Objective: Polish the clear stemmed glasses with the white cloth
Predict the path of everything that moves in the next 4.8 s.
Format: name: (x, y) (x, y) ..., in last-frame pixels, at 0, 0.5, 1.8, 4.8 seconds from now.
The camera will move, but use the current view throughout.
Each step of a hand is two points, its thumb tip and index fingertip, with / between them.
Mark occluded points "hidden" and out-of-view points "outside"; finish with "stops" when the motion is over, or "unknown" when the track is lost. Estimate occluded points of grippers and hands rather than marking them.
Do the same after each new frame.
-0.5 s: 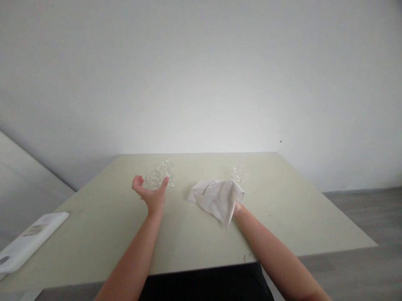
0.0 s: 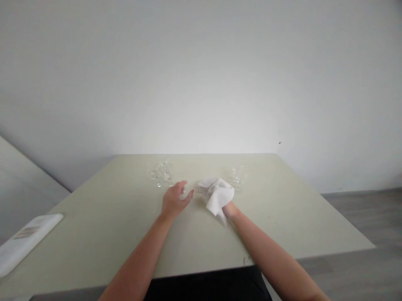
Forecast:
clear stemmed glass: (188, 191) (201, 200) (199, 200) (197, 197)
left hand: (185, 188)/(177, 180) (199, 200)/(202, 196) (200, 196)/(202, 195) (200, 196)/(200, 192)

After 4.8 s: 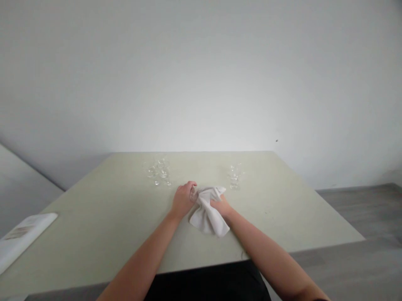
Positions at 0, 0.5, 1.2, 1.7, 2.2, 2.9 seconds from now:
white cloth: (209, 212) (206, 204) (206, 218) (202, 215) (203, 217) (203, 220)
clear stemmed glass: (194, 195) (196, 190) (197, 190) (197, 188) stops
left hand: (198, 193)/(197, 190) (204, 194)/(200, 182) (196, 190)/(200, 181) (197, 189)/(197, 180) (198, 188)/(192, 180) (194, 188)/(198, 179)
right hand: (203, 198)/(202, 198) (198, 201)/(194, 200) (201, 205)/(200, 208) (198, 199)/(196, 202) unknown

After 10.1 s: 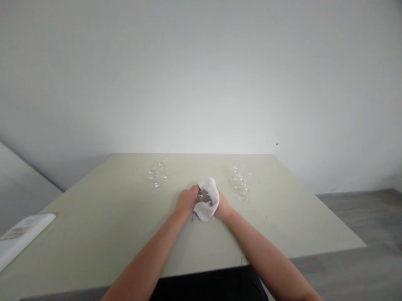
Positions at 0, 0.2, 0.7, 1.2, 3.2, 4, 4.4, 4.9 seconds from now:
white cloth: (208, 201) (202, 210) (200, 211) (206, 204) (215, 196) (207, 210) stops
clear stemmed glass: (203, 196) (202, 195) (202, 196) (202, 197) (192, 188) (199, 186) stops
left hand: (198, 194)/(199, 192) (199, 192)/(201, 189) (200, 194)/(201, 191) (200, 196)/(199, 193) (205, 190)/(198, 185) (197, 187)/(198, 180) (193, 185)/(199, 179) (198, 187)/(200, 179)
right hand: (201, 204)/(202, 194) (207, 191)/(203, 191) (207, 192)/(202, 192) (203, 206)/(200, 197) (209, 200)/(212, 182) (204, 201)/(202, 202) (203, 202)/(204, 203) (201, 203)/(202, 204)

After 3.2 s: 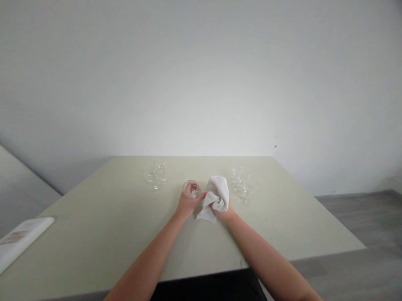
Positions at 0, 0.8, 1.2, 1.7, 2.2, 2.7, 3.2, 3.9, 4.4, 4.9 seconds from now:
white cloth: (214, 198) (207, 212) (206, 209) (205, 211) (207, 214) (208, 209) (206, 206) (207, 214) (205, 230) (207, 236)
clear stemmed glass: (192, 190) (198, 188) (196, 188) (195, 190) (197, 189) (196, 187) (195, 185) (191, 182) (203, 187) (219, 179)
left hand: (204, 192)/(197, 187) (196, 189)/(198, 182) (192, 187)/(198, 181) (197, 189)/(199, 181) (196, 190)/(199, 184) (196, 190)/(198, 182) (198, 187)/(192, 177) (195, 186)/(188, 175) (205, 196)/(201, 187) (215, 200)/(218, 190)
right hand: (208, 202)/(212, 184) (203, 203)/(201, 204) (202, 205)/(203, 205) (201, 206)/(201, 206) (204, 204)/(203, 206) (207, 194)/(205, 199) (206, 196)/(204, 197) (203, 201)/(201, 202) (196, 218)/(197, 219) unknown

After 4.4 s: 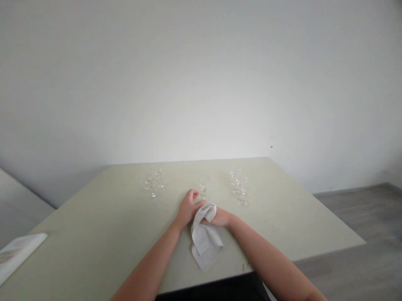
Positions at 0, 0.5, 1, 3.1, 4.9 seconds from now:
white cloth: (205, 236) (208, 242) (210, 248) hidden (205, 213)
clear stemmed glass: (202, 191) (218, 183) (222, 178) stops
clear stemmed glass: (152, 186) (152, 186) (152, 186) (201, 202) (202, 203)
left hand: (204, 200)/(200, 192) (214, 204)/(217, 194) (224, 201)/(221, 187) (198, 206)/(199, 197) (197, 201)/(201, 196)

